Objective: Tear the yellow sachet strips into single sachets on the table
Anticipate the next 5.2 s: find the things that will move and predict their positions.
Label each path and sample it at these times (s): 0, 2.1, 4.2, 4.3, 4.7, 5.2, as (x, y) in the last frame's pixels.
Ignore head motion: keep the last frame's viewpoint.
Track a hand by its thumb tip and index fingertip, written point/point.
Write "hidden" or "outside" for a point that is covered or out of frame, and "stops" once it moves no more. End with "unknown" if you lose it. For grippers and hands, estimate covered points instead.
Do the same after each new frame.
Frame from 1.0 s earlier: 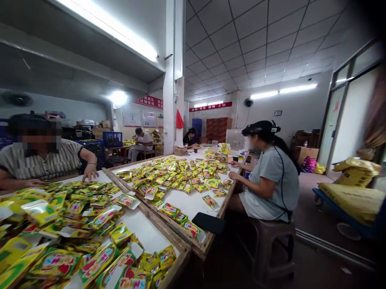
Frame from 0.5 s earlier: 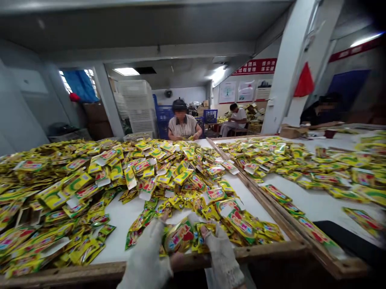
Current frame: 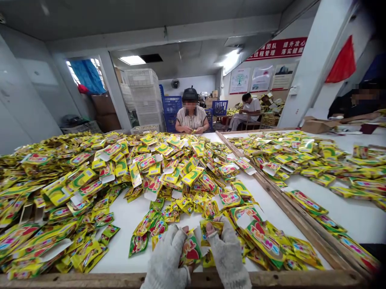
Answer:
yellow-green printed carton: hidden hidden (166, 196) (167, 198) (171, 207) (178, 229)
left hand: (180, 263)/(186, 231) (148, 219)/(149, 217) (160, 191)/(158, 198) unknown

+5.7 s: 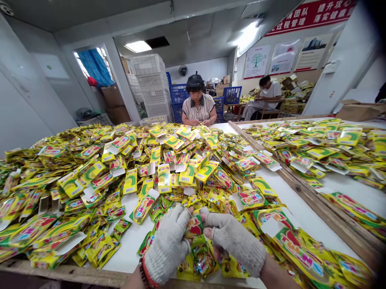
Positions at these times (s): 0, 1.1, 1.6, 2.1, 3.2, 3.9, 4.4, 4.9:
yellow-green printed carton: (144, 207) (144, 207) (144, 207) (144, 207) (190, 243) (196, 236) (194, 233) hidden
bunch of small yellow and green sachets: hidden (172, 254) (190, 230) (188, 232) (206, 234) hidden hidden hidden
left hand: (181, 239)/(192, 210) (170, 249)/(170, 250) (182, 231)/(174, 230) (182, 221)/(178, 218) (177, 260)/(187, 225) (184, 252)/(190, 220) (193, 231)/(191, 227) (157, 224)/(166, 214)
right hand: (202, 227)/(199, 229) (198, 232)/(194, 226) (200, 230)/(201, 227) (196, 232)/(190, 227) (208, 228)/(203, 230) (202, 236)/(201, 243) (203, 231)/(205, 239) (193, 237)/(190, 235)

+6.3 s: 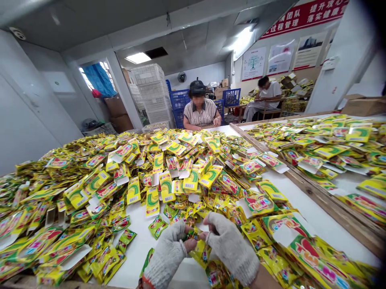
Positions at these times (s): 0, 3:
yellow-green printed carton: (167, 186) (212, 216)
left hand: (201, 242)/(195, 235) (181, 229)/(182, 223)
right hand: (205, 235)/(203, 229) (225, 220)/(228, 228)

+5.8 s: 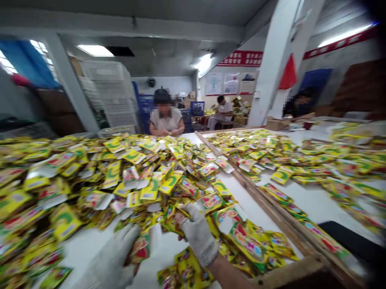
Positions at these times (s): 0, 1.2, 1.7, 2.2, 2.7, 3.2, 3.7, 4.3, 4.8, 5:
yellow-green printed carton: hidden (150, 260) (153, 268) hidden hidden hidden hidden hidden hidden hidden
bunch of small yellow and green sachets: hidden hidden hidden hidden (117, 244) (151, 245) (151, 252) (153, 253) outside (182, 288)
right hand: (173, 212)/(175, 212) (173, 242)/(167, 238) (157, 269)/(164, 288) (223, 183)/(209, 187) (166, 213)/(163, 218) (163, 239)/(164, 246) (161, 243)/(163, 249) (169, 258)/(170, 256) (171, 223)/(177, 225) (174, 216)/(178, 217)

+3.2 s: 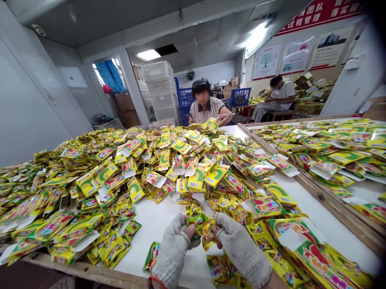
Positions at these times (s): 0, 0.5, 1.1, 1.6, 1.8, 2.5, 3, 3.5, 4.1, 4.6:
bunch of small yellow and green sachets: (201, 228) (201, 235) (203, 236) (224, 279) (233, 282) (226, 279) (236, 259) (227, 250) (229, 253) (230, 258)
left hand: (199, 223)/(196, 222) (208, 239)/(200, 231) (201, 229)/(197, 230) (207, 256)/(212, 252) outside/(231, 285) (227, 274)/(225, 273) (243, 262)/(230, 249) (224, 252)/(214, 227) (223, 253)/(220, 231) (236, 261)/(226, 238)
right hand: (212, 227)/(214, 233) (212, 230)/(213, 236) (221, 247)/(222, 246) (223, 215)/(227, 218) (225, 209)/(229, 211) (249, 242)/(248, 234) (235, 254)/(235, 247) (234, 247)/(234, 244) (232, 252)/(232, 249) (234, 254)/(232, 244)

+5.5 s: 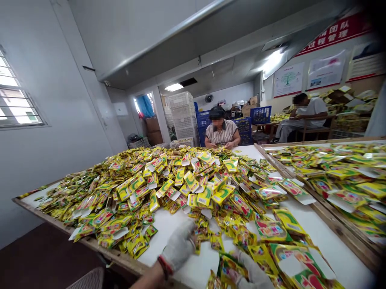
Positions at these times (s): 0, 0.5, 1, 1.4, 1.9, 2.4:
yellow-green printed carton: hidden hidden (207, 251) (213, 259) (216, 262) (218, 261)
bunch of small yellow and green sachets: (230, 269) (229, 258) (227, 248) (224, 258) (229, 255) (231, 254)
left hand: (192, 236)/(198, 227) (169, 199)/(176, 191) (200, 260)/(205, 232) (205, 269)/(211, 245) (209, 275)/(214, 246) (215, 274)/(217, 244)

